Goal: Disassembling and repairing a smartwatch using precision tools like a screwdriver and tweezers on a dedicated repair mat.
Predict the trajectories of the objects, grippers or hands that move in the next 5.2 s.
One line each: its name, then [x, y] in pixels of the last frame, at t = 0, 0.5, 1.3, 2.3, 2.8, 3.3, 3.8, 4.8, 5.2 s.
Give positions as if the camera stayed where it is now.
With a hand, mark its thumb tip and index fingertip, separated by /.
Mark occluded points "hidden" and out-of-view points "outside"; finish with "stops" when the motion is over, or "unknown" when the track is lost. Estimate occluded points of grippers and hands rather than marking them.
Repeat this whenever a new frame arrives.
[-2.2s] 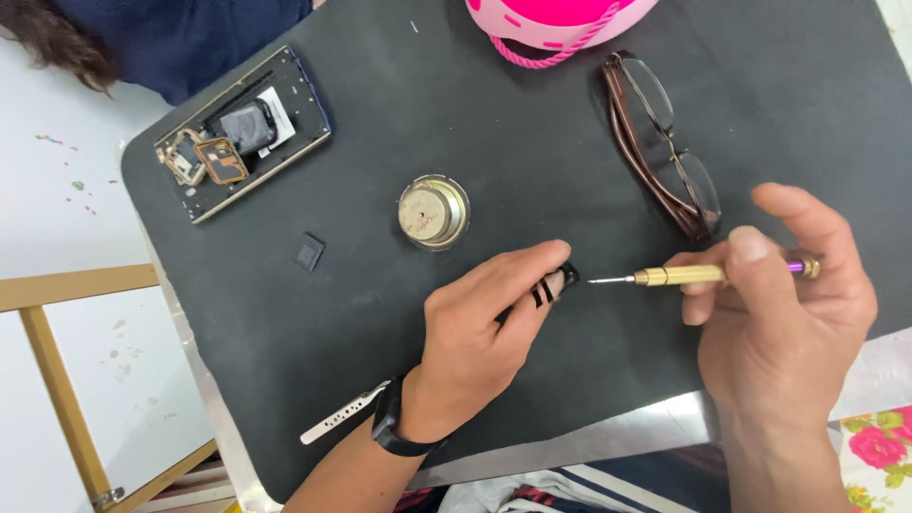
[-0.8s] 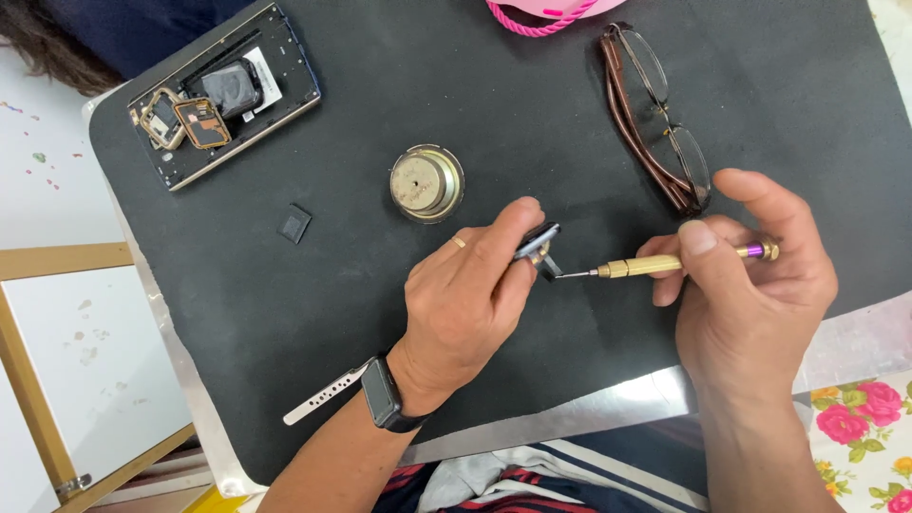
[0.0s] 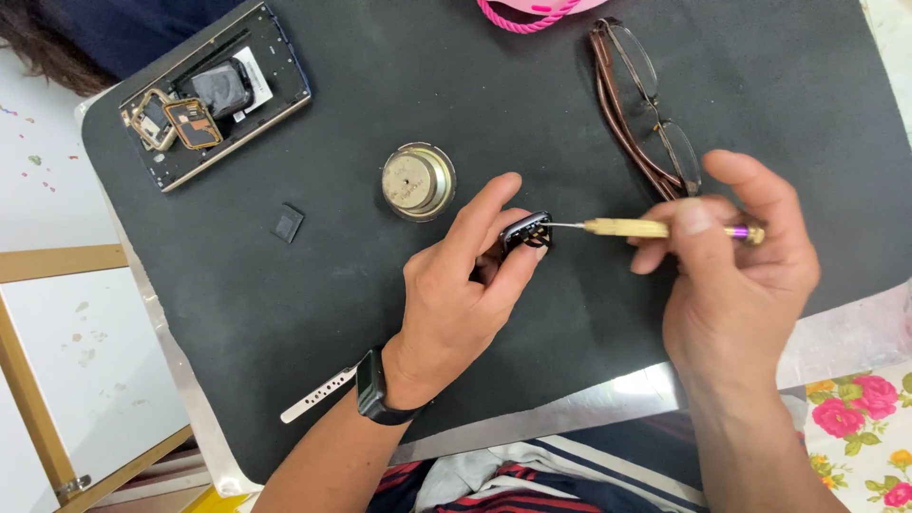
gold precision screwdriver with purple band: [653, 229] [633, 237] [633, 242] [637, 232] [631, 232] [628, 235] [624, 240] [635, 229] [643, 232]
opened smartwatch body: [526, 234] [537, 247] [535, 251] [537, 239] [536, 236] stops
left hand: [529, 250]/[505, 180] [536, 274]/[532, 195] [517, 247]/[535, 214] [525, 261]/[534, 196] [523, 255]/[529, 192] [512, 249]/[523, 188] [518, 255]/[528, 181] stops
right hand: [686, 214]/[716, 158] [659, 221]/[692, 159] [654, 221]/[692, 163] [659, 215]/[704, 167] [655, 219]/[695, 174] [646, 226]/[701, 178] [640, 226]/[691, 184] [661, 211]/[699, 177] [670, 209]/[711, 179]

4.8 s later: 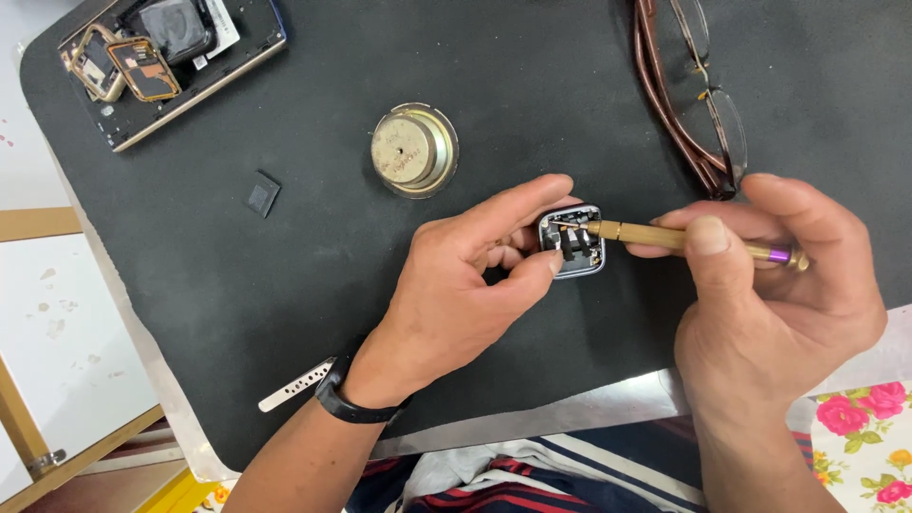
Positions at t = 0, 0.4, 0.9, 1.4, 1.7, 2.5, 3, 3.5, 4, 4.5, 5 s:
gold precision screwdriver with purple band: [677, 241] [686, 245] [709, 250] [707, 227] [701, 247] [675, 368] [645, 358] [651, 358] [651, 356] stops
opened smartwatch body: [571, 241] [568, 238] [563, 237] [562, 244] [564, 246] [563, 255] [552, 244] [556, 261] stops
left hand: [545, 268]/[564, 183] [543, 267]/[557, 179] [541, 265]/[549, 174] [536, 270]/[549, 179] [545, 263]/[559, 195] [530, 228]/[548, 208] [560, 275]/[564, 200] [532, 233]/[544, 223] [522, 218]/[538, 218] [520, 224]/[530, 211] [528, 241]/[531, 226]
right hand: [708, 223]/[761, 187] [720, 221]/[776, 191] [763, 222]/[807, 196] [765, 207]/[795, 173] [757, 212]/[795, 185] [616, 266]/[613, 258] [592, 261]/[581, 269] [589, 271]/[584, 271] [593, 261]/[581, 264] [607, 264]/[585, 251] [598, 269]/[587, 252]

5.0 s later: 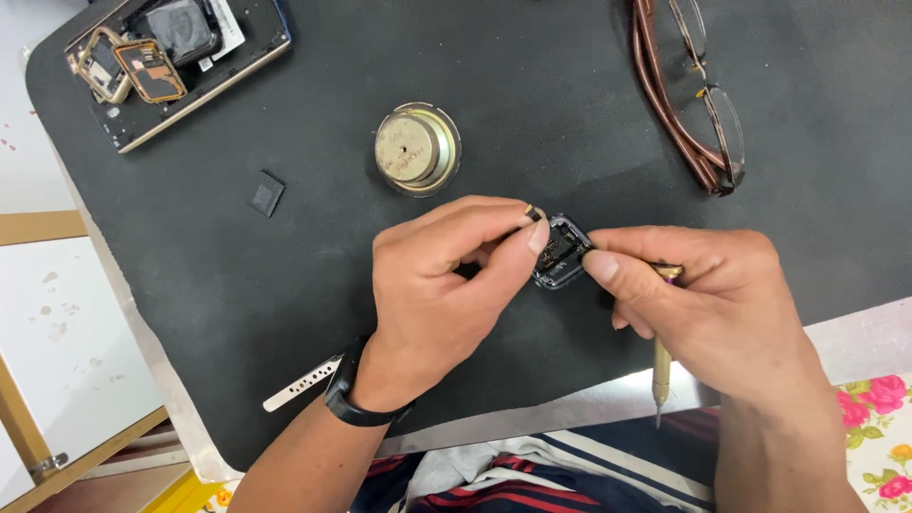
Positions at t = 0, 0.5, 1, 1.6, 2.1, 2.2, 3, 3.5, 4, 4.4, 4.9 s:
gold precision screwdriver with purple band: [663, 352] [662, 353] [666, 352] [663, 346] [661, 349] [662, 349] [652, 344] [650, 349] [641, 346] stops
left hand: [533, 238]/[536, 223] [533, 233]/[531, 222] [543, 246]/[539, 231] [549, 252]/[547, 231] [516, 220]/[527, 209] [519, 221]/[530, 210] [529, 229]/[531, 209] [534, 236]/[538, 215] [535, 232]/[539, 211] [537, 237]/[538, 214] [526, 225]/[530, 208]

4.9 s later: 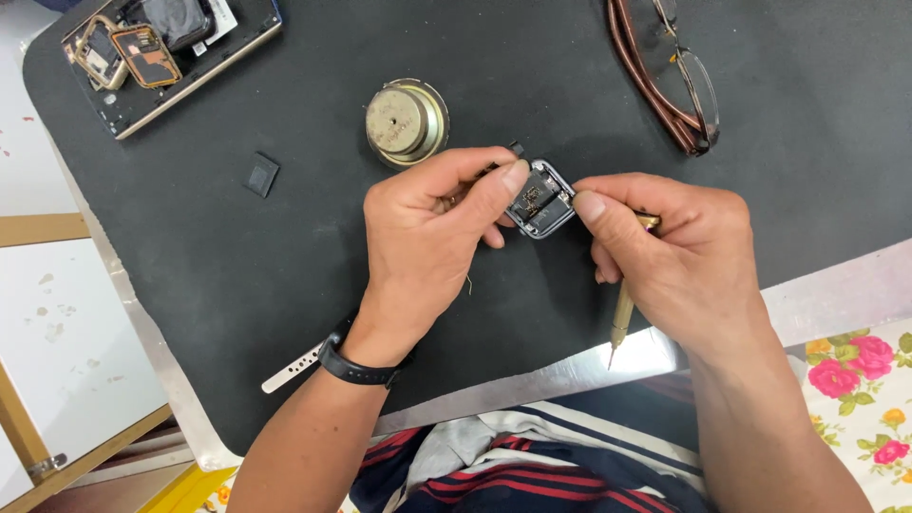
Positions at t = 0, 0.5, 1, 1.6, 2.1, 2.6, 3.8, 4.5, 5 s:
gold precision screwdriver with purple band: [626, 298] [726, 248] [741, 272] [658, 275] [638, 273] [637, 272] [649, 276] [647, 272] [638, 271]
left hand: [512, 177]/[515, 162] [500, 166]/[506, 158] [501, 171]/[508, 162] [503, 169]/[510, 161] [518, 184]/[522, 164] [537, 195]/[539, 172] [505, 176]/[512, 162] stops
right hand: [588, 205]/[571, 200] [759, 204]/[806, 126] [711, 279]/[769, 169] [671, 274]/[757, 234] [649, 270]/[716, 240] [644, 268]/[709, 239] [655, 271]/[761, 230] [650, 263]/[751, 221] [636, 261]/[731, 220]

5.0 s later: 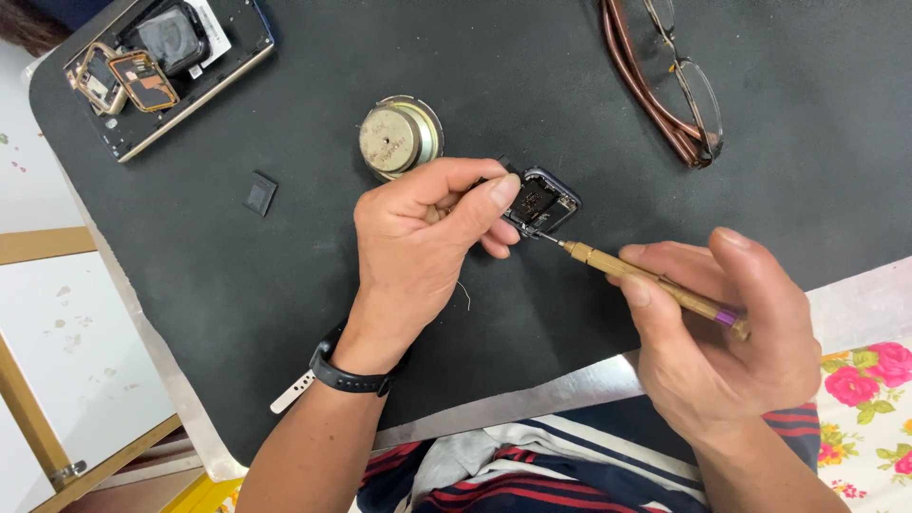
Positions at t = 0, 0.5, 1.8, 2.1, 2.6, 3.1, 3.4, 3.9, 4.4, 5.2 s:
gold precision screwdriver with purple band: [637, 278] [640, 275] [618, 262] [623, 256] [624, 255] [629, 257] [622, 250] [619, 247] [621, 249] [625, 234]
left hand: [502, 191]/[506, 172] [502, 194]/[506, 174] [510, 242]/[496, 159] [536, 254]/[519, 147] [537, 247]/[524, 148] [535, 244]/[523, 150] [535, 242]/[526, 149] [530, 242]/[521, 150] [528, 244]/[522, 151] [529, 249]/[522, 144]
right hand: [637, 267]/[730, 226] [640, 263]/[728, 223] [611, 260]/[685, 205] [616, 257]/[704, 203] [615, 256]/[696, 198] [625, 260]/[704, 200] [614, 252]/[688, 193] [611, 248]/[682, 194] [611, 248]/[675, 196] [621, 240]/[666, 189]

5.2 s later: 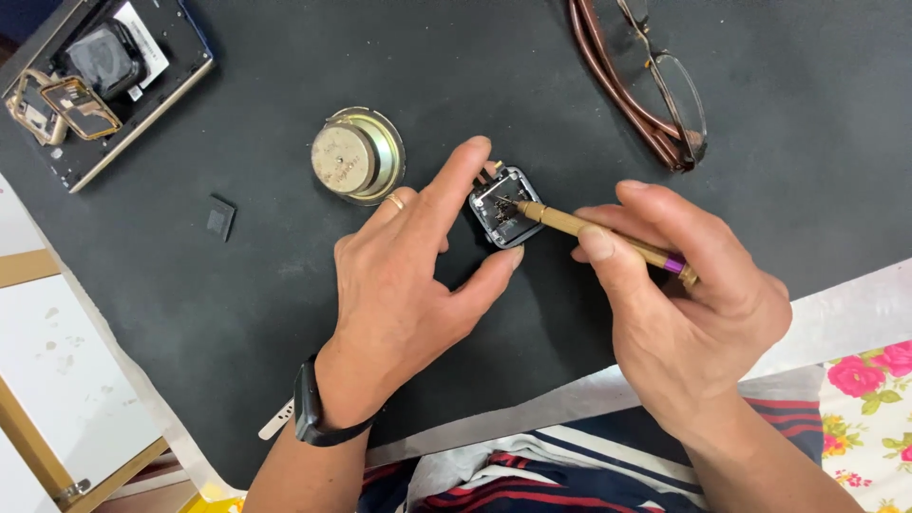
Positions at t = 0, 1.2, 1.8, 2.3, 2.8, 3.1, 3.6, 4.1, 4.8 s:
left hand: [498, 251]/[477, 144] [493, 249]/[485, 158] [497, 248]/[484, 151] [498, 247]/[482, 151] [500, 240]/[486, 155] [504, 240]/[475, 142] [517, 237]/[472, 135] [518, 238]/[469, 132] [525, 240]/[467, 124]
right hand: [591, 239]/[633, 185] [591, 244]/[638, 182] [579, 245]/[617, 194] [575, 242]/[608, 201] [576, 242]/[614, 193] [580, 241]/[620, 192] [599, 235]/[645, 188] [601, 236]/[651, 190] [598, 232]/[648, 183]

